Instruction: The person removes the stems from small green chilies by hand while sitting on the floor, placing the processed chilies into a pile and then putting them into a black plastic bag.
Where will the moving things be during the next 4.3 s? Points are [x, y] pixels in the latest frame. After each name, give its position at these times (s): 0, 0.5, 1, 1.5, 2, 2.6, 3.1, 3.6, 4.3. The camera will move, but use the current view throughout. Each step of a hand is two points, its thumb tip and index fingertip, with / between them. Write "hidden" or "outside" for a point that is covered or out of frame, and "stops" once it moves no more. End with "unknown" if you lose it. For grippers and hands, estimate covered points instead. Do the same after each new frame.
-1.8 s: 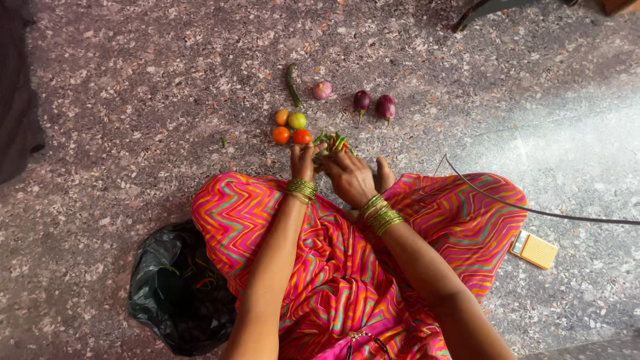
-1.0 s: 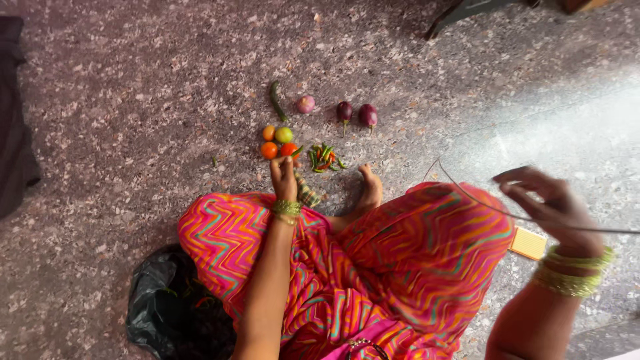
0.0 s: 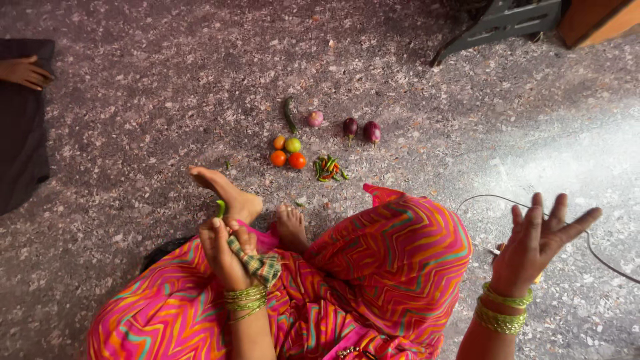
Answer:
small green checked cloth: [256, 264] [291, 238] [324, 260] [314, 207] [306, 202] [345, 176] [325, 181] [331, 179] [331, 186]
small green chili: [220, 208] [287, 213] [331, 216] [317, 166] [296, 161] [311, 174] [323, 195] stops
left hand: [214, 220]/[220, 220] [260, 198]/[263, 199] [321, 217]/[318, 216] [312, 169]/[315, 170] [302, 163]/[305, 164] [306, 177]/[305, 178] [316, 199]/[314, 200] stops
right hand: [534, 218]/[595, 220] [567, 249]/outside [568, 238]/[628, 240] [362, 184]/[361, 163] [311, 177]/[316, 164] [349, 182]/[350, 178] [331, 188]/[327, 180] [336, 186]/[331, 177] [333, 192]/[328, 182]

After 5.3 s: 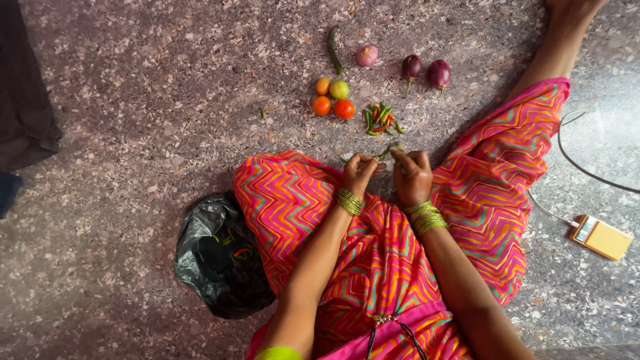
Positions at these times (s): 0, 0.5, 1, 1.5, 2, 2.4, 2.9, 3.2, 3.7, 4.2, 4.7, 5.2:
small green chili: [384, 154] [378, 157] [381, 157] [380, 158] [387, 158] [381, 159] [381, 149] [377, 147] [379, 150] [386, 155] [371, 117] hidden
left hand: [374, 160]/[372, 161] [375, 158]/[373, 160] [375, 160]/[372, 162] [378, 162]/[375, 164] [383, 165]/[380, 164] [383, 162]/[378, 163] [379, 159]/[375, 154] [379, 160]/[379, 148] [380, 166]/[381, 148] [386, 166]/[388, 151] [370, 124]/[367, 112] [344, 160]/[345, 148]
right hand: [399, 160]/[394, 149] [391, 167]/[385, 158] [394, 163]/[389, 153] [394, 167]/[389, 152] [399, 163]/[395, 148] [394, 167]/[390, 153] [391, 168]/[387, 153] [390, 169]/[387, 153] [390, 169]/[387, 151] [401, 162]/[396, 149] stops

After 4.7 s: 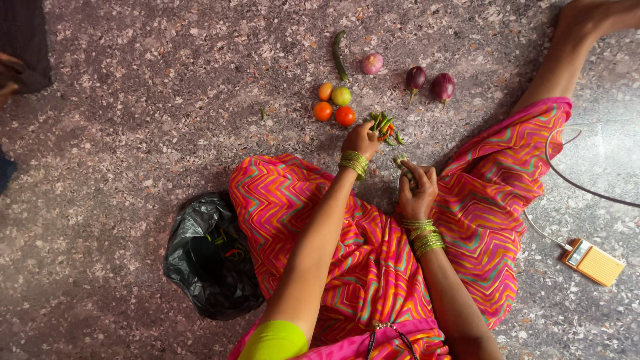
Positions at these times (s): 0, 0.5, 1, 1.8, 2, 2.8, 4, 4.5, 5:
small green checked cloth: [403, 167] [401, 170] [393, 169] [389, 167] [394, 162] [381, 167] stops
small green chili: [345, 163] [345, 162] [359, 162] [375, 163] [375, 160] [376, 165] [372, 167] [371, 166] hidden
left hand: [374, 130]/[372, 118] [345, 165]/[347, 153] [361, 166]/[361, 158] [366, 163]/[366, 162] [366, 165]/[366, 164] [372, 171]/[377, 163] [369, 173]/[376, 166] [369, 174]/[375, 166] [362, 170]/[367, 158]
right hand: [405, 173]/[405, 161] [402, 174]/[401, 163] [395, 177]/[393, 164] [393, 179]/[390, 165] [398, 173]/[396, 160] [385, 179]/[381, 166] [384, 180]/[381, 165] [385, 180]/[382, 165] [381, 184]/[378, 169]

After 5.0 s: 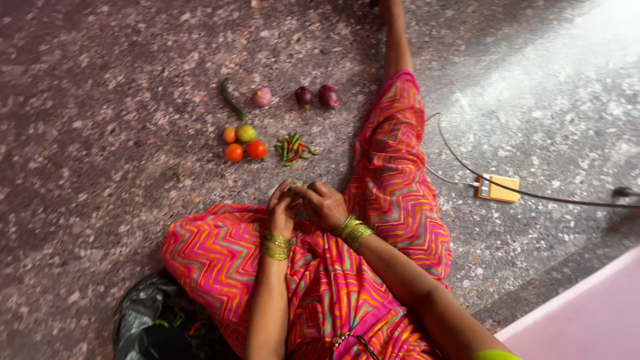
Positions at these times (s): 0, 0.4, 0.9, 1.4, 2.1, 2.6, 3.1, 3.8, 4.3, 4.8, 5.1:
small green checked cloth: [296, 187] [300, 183] [298, 188] [296, 199] [311, 193] [301, 201] [307, 191] stops
left hand: [289, 193]/[289, 180] [294, 195]/[297, 186] [294, 195]/[299, 184] [300, 203]/[304, 193] [303, 202]/[295, 186] [304, 205]/[296, 184] [311, 204]/[310, 192] [303, 204]/[306, 191] stops
right hand: [304, 200]/[296, 187] [307, 196]/[295, 185] [307, 196]/[294, 187] [309, 208]/[296, 201] [321, 204]/[308, 194] [313, 213]/[300, 207] [317, 202]/[304, 193] [317, 201]/[304, 192] [317, 200]/[304, 192] [314, 205]/[299, 197] [314, 205]/[299, 198]

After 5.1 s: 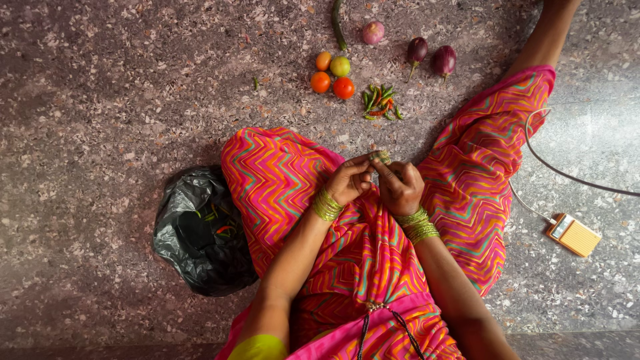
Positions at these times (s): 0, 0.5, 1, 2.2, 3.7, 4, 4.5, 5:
small green checked cloth: [380, 158] [379, 159] [392, 152] [403, 150] [389, 149] [392, 152] stops
small green chili: [371, 160] [369, 163] [374, 160] [368, 109] hidden hidden hidden hidden
handful of red and green chilies: hidden hidden hidden hidden hidden hidden [176, 230] [254, 95]
left hand: [365, 164]/[374, 156] [365, 165]/[374, 158] [366, 165]/[378, 153] [367, 110]/[368, 99] [227, 229]/[214, 213] [201, 222]/[192, 212] [154, 227]/[167, 236] [246, 81]/[248, 93]
right hand: [385, 173]/[377, 160] [389, 169]/[381, 157] [396, 165]/[390, 151] [401, 160]/[403, 150] [392, 161]/[391, 150] stops

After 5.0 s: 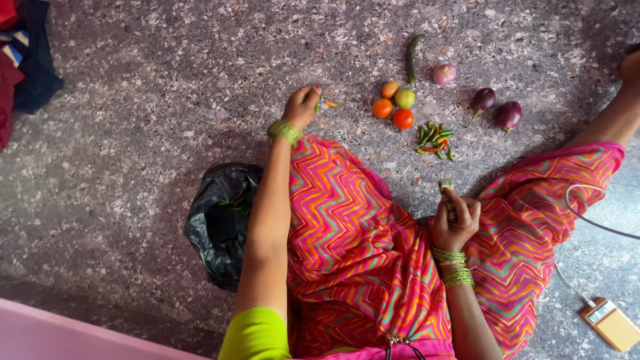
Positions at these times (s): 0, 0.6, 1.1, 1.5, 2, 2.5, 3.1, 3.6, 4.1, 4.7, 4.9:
small green checked cloth: [447, 190] [444, 188] [444, 188] [443, 185] [445, 180] [438, 178] [450, 178] [441, 180] stops
small green chili: hidden hidden hidden [340, 108] [417, 160] [419, 183] [430, 182] [423, 179] [420, 176] [419, 180] [419, 181]
left hand: [319, 89]/[317, 100] [319, 88]/[313, 94] [320, 118]/[315, 112] [343, 116]/[340, 107] [404, 162]/[408, 157] [414, 188]/[420, 184] [423, 187]/[424, 186] [418, 184]/[421, 182] [415, 184]/[417, 181] [418, 186]/[417, 184] [419, 187]/[417, 185]
right hand: [445, 200]/[450, 191] [441, 198]/[447, 188] [443, 197]/[447, 188] [444, 194]/[449, 185] [446, 192]/[451, 181] [434, 195]/[436, 181] [448, 193]/[449, 178] [438, 195]/[439, 181] stops

